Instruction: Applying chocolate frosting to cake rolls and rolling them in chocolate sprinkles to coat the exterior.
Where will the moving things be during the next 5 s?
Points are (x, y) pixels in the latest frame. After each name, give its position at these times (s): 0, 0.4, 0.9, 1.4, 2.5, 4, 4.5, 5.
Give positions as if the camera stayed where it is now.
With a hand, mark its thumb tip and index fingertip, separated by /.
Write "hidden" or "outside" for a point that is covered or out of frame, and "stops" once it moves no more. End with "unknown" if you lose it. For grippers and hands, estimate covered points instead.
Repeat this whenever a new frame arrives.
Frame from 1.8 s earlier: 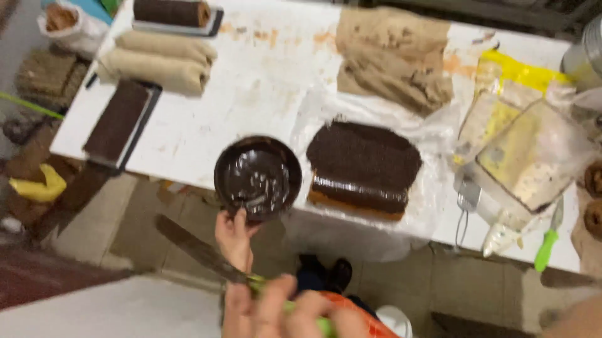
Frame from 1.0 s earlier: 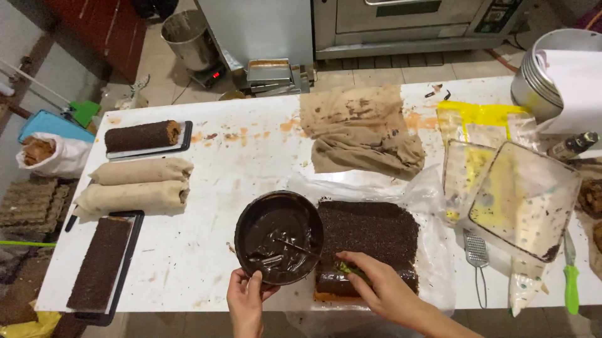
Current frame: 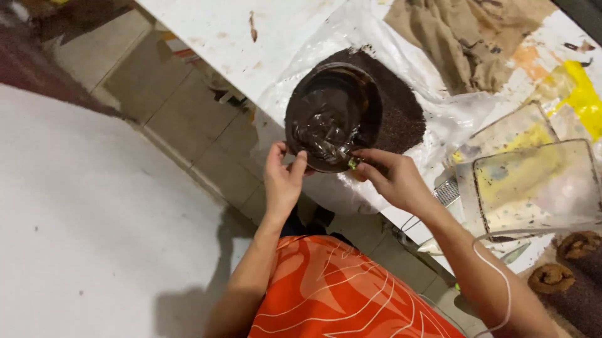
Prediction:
dark bowl of chocolate frosting: (334, 117) (313, 133) (253, 149) (220, 171) (231, 169) (287, 152) (248, 153) (221, 171)
green-handled frosting knife: (352, 161) (358, 155) (380, 145) (347, 118) (370, 159) (300, 179) (356, 125) (331, 111)
left hand: (300, 152)/(295, 153) (287, 168)/(282, 169) (239, 185)/(238, 187) (214, 207)/(212, 210) (224, 205)/(222, 208) (268, 195)/(260, 196) (235, 194)/(232, 196) (215, 211)/(214, 215)
right hand: (360, 165)/(354, 154) (374, 162)/(365, 147) (391, 147)/(383, 149) (364, 109)/(354, 118) (398, 152)/(372, 162) (315, 181)/(302, 170) (371, 132)/(360, 123) (364, 107)/(326, 111)

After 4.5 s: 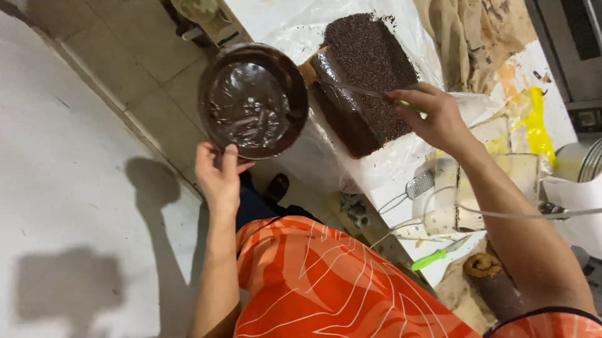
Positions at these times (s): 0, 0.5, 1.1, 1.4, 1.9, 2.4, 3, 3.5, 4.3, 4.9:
dark bowl of chocolate frosting: (253, 100) (218, 115) (208, 112) (205, 114) (207, 117) (216, 125) (229, 80) outside outside outside
green-handled frosting knife: (387, 97) (367, 71) (353, 74) (363, 77) (380, 92) (390, 134) (393, 157) (351, 137) outside outside
left hand: (228, 146)/(223, 148) (203, 163)/(198, 168) (190, 163)/(186, 163) (189, 165)/(187, 167) (190, 166)/(187, 170) (193, 175)/(185, 171) (193, 131)/(184, 122) outside outside outside
right hand: (397, 107)/(390, 95) (390, 80)/(353, 74) (365, 85)/(327, 71) (384, 79)/(348, 73) (405, 98)/(378, 93) (410, 138)/(398, 143) (427, 167)/(414, 161) (345, 153)/(355, 137) outside outside

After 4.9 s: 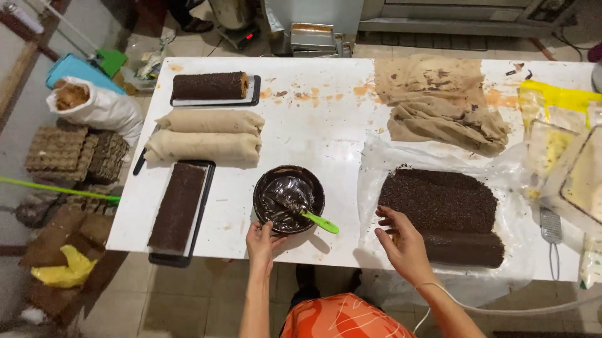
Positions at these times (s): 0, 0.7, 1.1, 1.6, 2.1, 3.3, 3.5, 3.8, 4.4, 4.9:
dark bowl of chocolate frosting: (289, 199) (287, 188) stops
left hand: (270, 222)/(268, 227) (266, 208)/(263, 212) (255, 212)/(253, 209) (257, 211)/(252, 208) stops
right hand: (378, 230)/(380, 209) (350, 231)/(354, 210) (338, 229)/(341, 209) (337, 232)/(341, 212) (338, 231)/(340, 212) (332, 234)/(332, 216) (332, 233)/(332, 214) (330, 232)/(330, 214) (330, 236)/(332, 217) (331, 239)/(332, 220)

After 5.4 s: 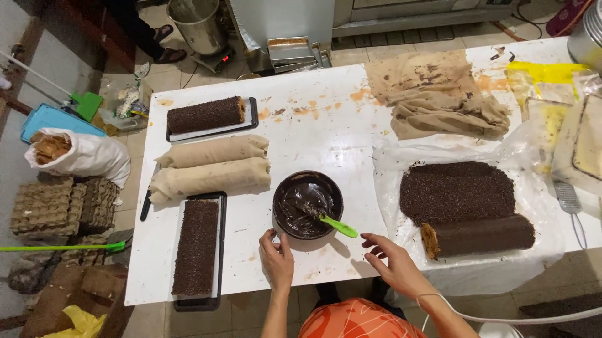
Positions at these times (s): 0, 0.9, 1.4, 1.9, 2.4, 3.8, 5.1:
left hand: (284, 237)/(273, 231) (280, 236)/(272, 232) (285, 234)/(277, 233) (278, 245)/(269, 241) (329, 294)/(318, 296) outside (344, 332)/(343, 336)
right hand: (367, 254)/(362, 235) (365, 252)/(360, 232) (369, 253)/(365, 234) (434, 232)/(429, 212) (548, 211)/(539, 191) (557, 213)/(547, 195) (572, 226)/(560, 208)

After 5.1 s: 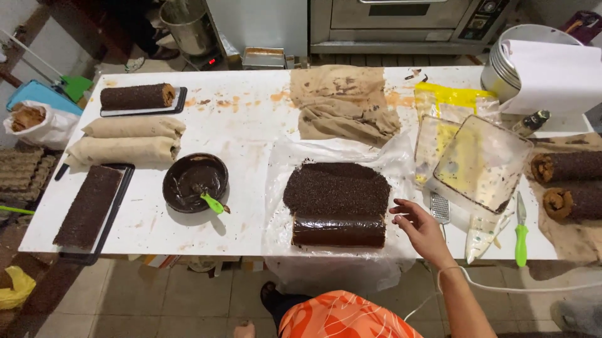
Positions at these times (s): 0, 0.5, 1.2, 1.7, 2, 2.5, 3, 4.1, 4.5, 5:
stained beige cloth: (343, 105) (343, 105) (343, 105) (343, 105) (337, 104) (344, 102) (346, 63) (266, 117) (266, 118) (254, 106)
left hand: (250, 321)/(249, 326) (252, 326)/(258, 332) (253, 324)/(255, 331) outside unknown
right hand: (396, 217)/(395, 202) (392, 220)/(390, 205) (404, 199)/(399, 182) (360, 130)/(357, 113) (346, 132)/(342, 109) (346, 132)/(350, 124) (372, 28)/(373, 23) (267, 105)/(267, 116) (271, 135)/(265, 132) (249, 109)/(255, 98)

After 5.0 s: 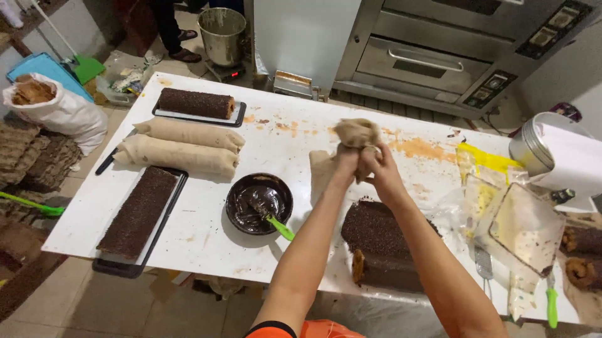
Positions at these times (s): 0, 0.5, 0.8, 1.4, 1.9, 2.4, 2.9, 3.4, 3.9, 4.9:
stained beige cloth: (352, 146) (354, 154) (354, 163) (359, 161) (373, 165) (342, 169) (322, 167) (350, 188) (336, 184) (346, 154)
left hand: (351, 145)/(356, 146) (368, 175)/(365, 174) (360, 184)/(364, 166) (359, 207)/(359, 191) (370, 181)/(368, 164) (342, 166)/(337, 162) (331, 170)/(323, 153) (343, 185)/(347, 169) (339, 172)/(333, 169) (281, 260)/(287, 246)
right hand: (362, 151)/(364, 140) (356, 144)/(360, 154) (356, 142)/(361, 147) (357, 144)/(357, 144) (368, 142)/(362, 146) (349, 150)/(338, 149) (321, 187)/(328, 165) (354, 176)/(354, 175) (334, 182)/(335, 165) (330, 188)/(327, 176)

